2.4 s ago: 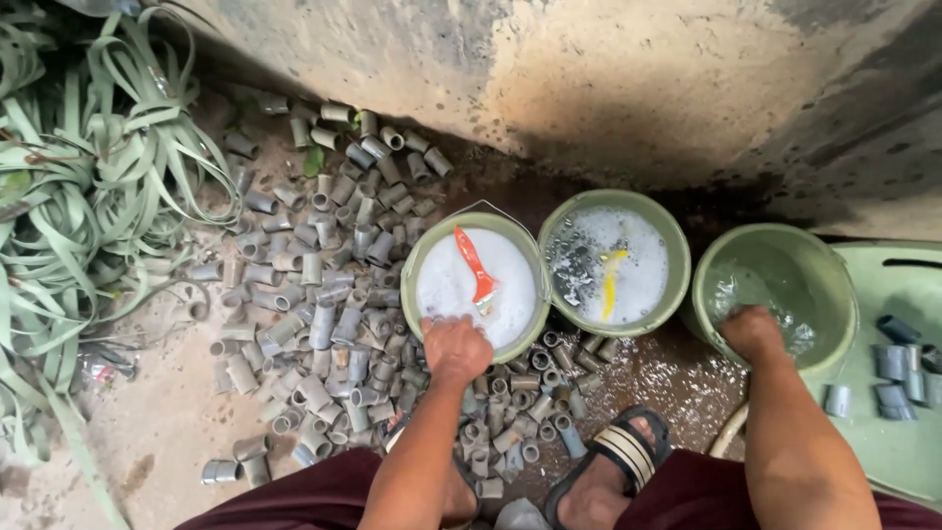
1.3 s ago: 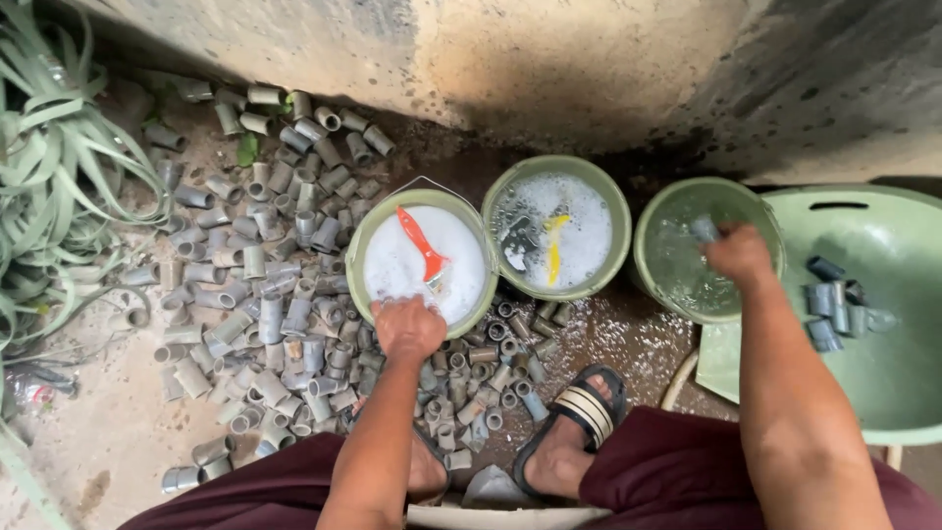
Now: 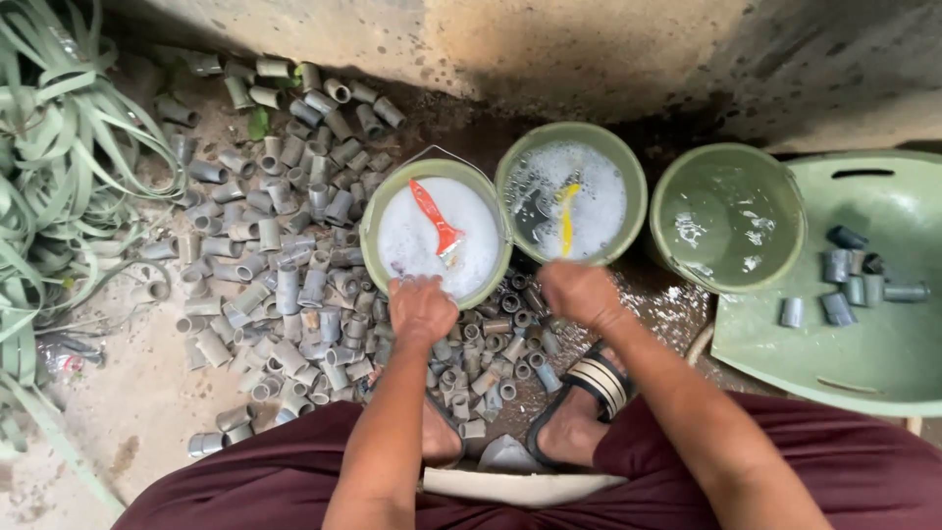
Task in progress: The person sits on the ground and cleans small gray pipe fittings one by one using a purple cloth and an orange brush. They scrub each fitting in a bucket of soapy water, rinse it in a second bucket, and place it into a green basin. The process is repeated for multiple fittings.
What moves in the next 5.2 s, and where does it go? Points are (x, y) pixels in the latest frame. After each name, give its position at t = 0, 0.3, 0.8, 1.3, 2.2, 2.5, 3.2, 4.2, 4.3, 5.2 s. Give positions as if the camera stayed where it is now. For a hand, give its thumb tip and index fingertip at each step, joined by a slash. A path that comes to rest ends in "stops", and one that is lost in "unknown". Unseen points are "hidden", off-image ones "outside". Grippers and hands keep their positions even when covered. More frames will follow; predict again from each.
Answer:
gray pipe fitting: hidden hidden hidden (510, 282) (401, 269) (407, 260) (414, 264) (425, 243) (438, 259) (425, 254)
purple cloth: hidden hidden hidden hidden hidden (430, 249) (416, 254) (437, 226) (442, 234) (444, 249)
left hand: (445, 293)/(440, 287) (449, 292)/(441, 287) (449, 290)/(440, 289) (435, 274)/(445, 262) (381, 251)/(393, 247) (384, 247)/(395, 242) (404, 245)/(408, 244) (421, 233)/(423, 233) (423, 233)/(428, 233) (406, 245)/(417, 244)
right hand: (552, 280)/(561, 286) (511, 291)/(510, 274) (509, 286)/(514, 288) (505, 299)/(512, 286) (447, 267)/(445, 248) (407, 251)/(423, 238) (410, 264)/(416, 255) (434, 221)/(438, 230) (441, 211)/(442, 222) (437, 238)/(434, 240)

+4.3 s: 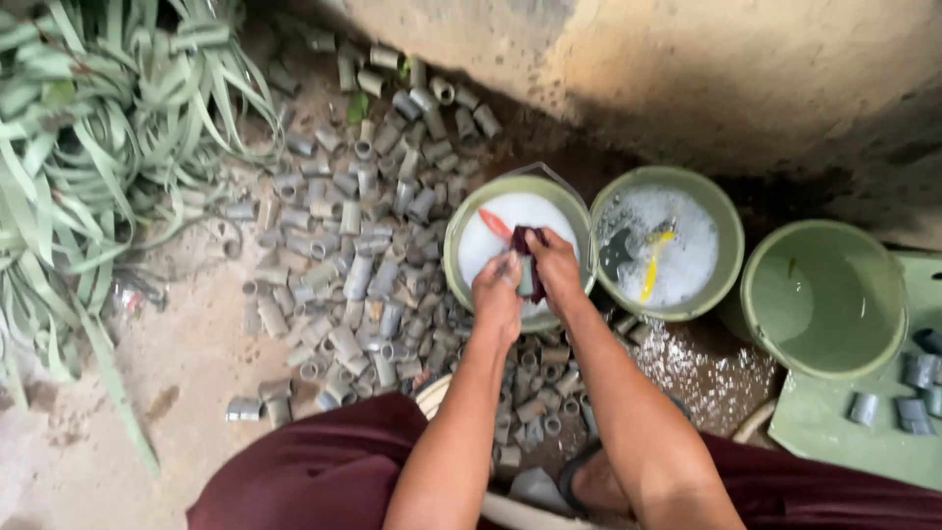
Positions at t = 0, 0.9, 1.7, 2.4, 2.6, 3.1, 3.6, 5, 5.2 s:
gray pipe fitting: (523, 275) (510, 268) (507, 254) (521, 245) (529, 244) (524, 248) (525, 247) (514, 237) (526, 237)
purple cloth: (527, 250) (536, 268) (537, 262) (553, 255) (554, 253) (554, 261) (557, 264) (566, 263) (559, 257)
left hand: (515, 247)/(517, 248) (493, 254)/(503, 256) (501, 242)/(505, 250) (510, 237)/(512, 240) (520, 244)/(520, 243) (512, 239)/(520, 249) (526, 246)/(527, 238) (516, 246)/(509, 217) (528, 243)/(520, 228)
right hand: (532, 228)/(530, 239) (531, 256)/(528, 257) (528, 257)/(531, 244) (545, 251)/(557, 237) (552, 246)/(569, 232) (545, 253)/(569, 238) (547, 251)/(573, 239) (570, 231)/(571, 223) (544, 235)/(553, 223)

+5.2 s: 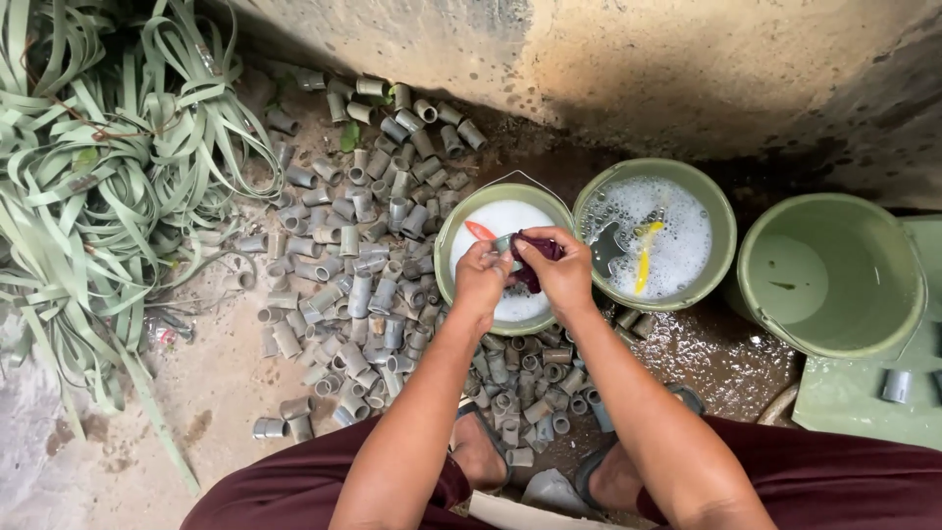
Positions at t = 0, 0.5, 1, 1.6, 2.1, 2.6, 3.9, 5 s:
gray pipe fitting: (505, 244) (499, 260) (491, 255) (492, 244) (492, 245) (473, 252) (481, 246) (511, 253)
purple cloth: (534, 261) (511, 256) (513, 265) (516, 260) (518, 255) (537, 259) (503, 267) (533, 264)
left hand: (506, 250)/(500, 236) (487, 243)/(492, 252) (489, 235)/(496, 246) (494, 245)/(494, 245) (493, 240)/(493, 240) (450, 232)/(457, 243) (463, 224)/(465, 233) (501, 241)/(500, 229)
right hand: (516, 241)/(524, 228) (506, 267)/(504, 249) (504, 262)/(505, 233) (502, 256)/(505, 227) (501, 262)/(503, 230) (531, 234)/(538, 231) (502, 277)/(490, 247) (531, 259)/(527, 251)

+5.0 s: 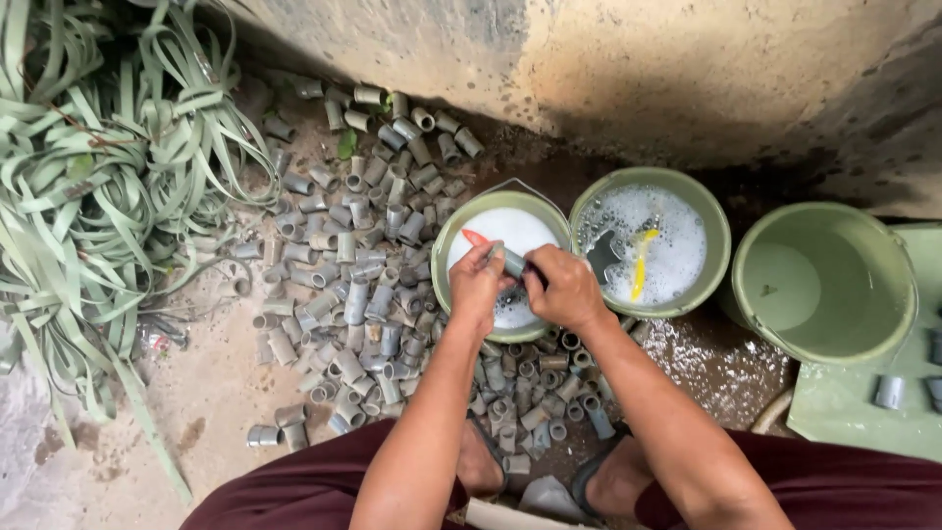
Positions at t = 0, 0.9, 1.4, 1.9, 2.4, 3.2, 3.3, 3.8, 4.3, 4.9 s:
gray pipe fitting: (511, 264) (498, 260) (510, 260) (509, 257) (506, 266) (502, 262) (503, 262) (504, 261) (497, 263) (475, 251)
purple cloth: (533, 275) (521, 273) (523, 282) (518, 297) (518, 308) (514, 303) (509, 311) (518, 305) (515, 309) (527, 296)
left hand: (501, 252)/(500, 240) (487, 240)/(483, 229) (496, 230)/(494, 237) (493, 238)/(507, 235) (491, 241)/(503, 250) (509, 240)/(501, 231) (506, 238)/(499, 228) (502, 250)/(499, 227) (488, 237)/(501, 238) (445, 232)/(478, 230)
right hand: (530, 270)/(527, 262) (510, 273)/(516, 256) (522, 269)/(522, 258) (517, 270)/(511, 268) (518, 275)/(511, 270) (510, 272)/(504, 271) (510, 270)/(504, 268) (514, 268)/(512, 270) (509, 273)/(512, 280) (516, 265)/(515, 266)

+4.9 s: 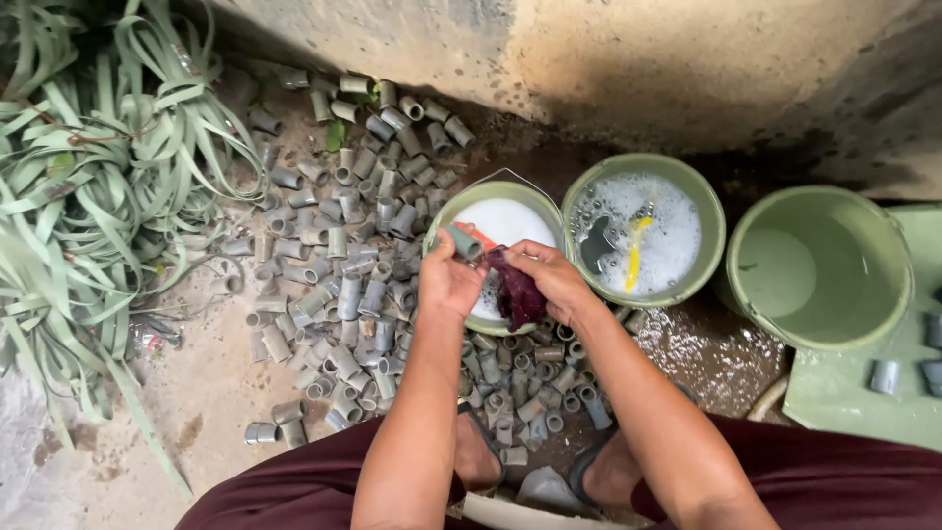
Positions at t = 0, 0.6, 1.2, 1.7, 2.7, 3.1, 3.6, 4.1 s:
gray pipe fitting: (464, 243) (484, 250) (475, 252) (477, 260) (494, 253) (495, 248) (489, 261) (476, 255)
purple cloth: (517, 289) (501, 278) (518, 265) (507, 263) (520, 260) (519, 259) (515, 274) (511, 268)
left hand: (433, 224)/(467, 222) (469, 225)/(482, 230) (464, 231)/(472, 223) (469, 230)/(484, 250) (483, 235)/(486, 244) (476, 233)/(490, 245) (478, 270)/(484, 252) (469, 272)/(476, 246)
right hand: (505, 257)/(505, 258) (487, 274)/(485, 269) (518, 252)/(521, 236) (496, 269)/(492, 251) (501, 257)/(503, 250) (508, 250)/(507, 245) (513, 249)/(505, 246) (518, 269)/(518, 262)

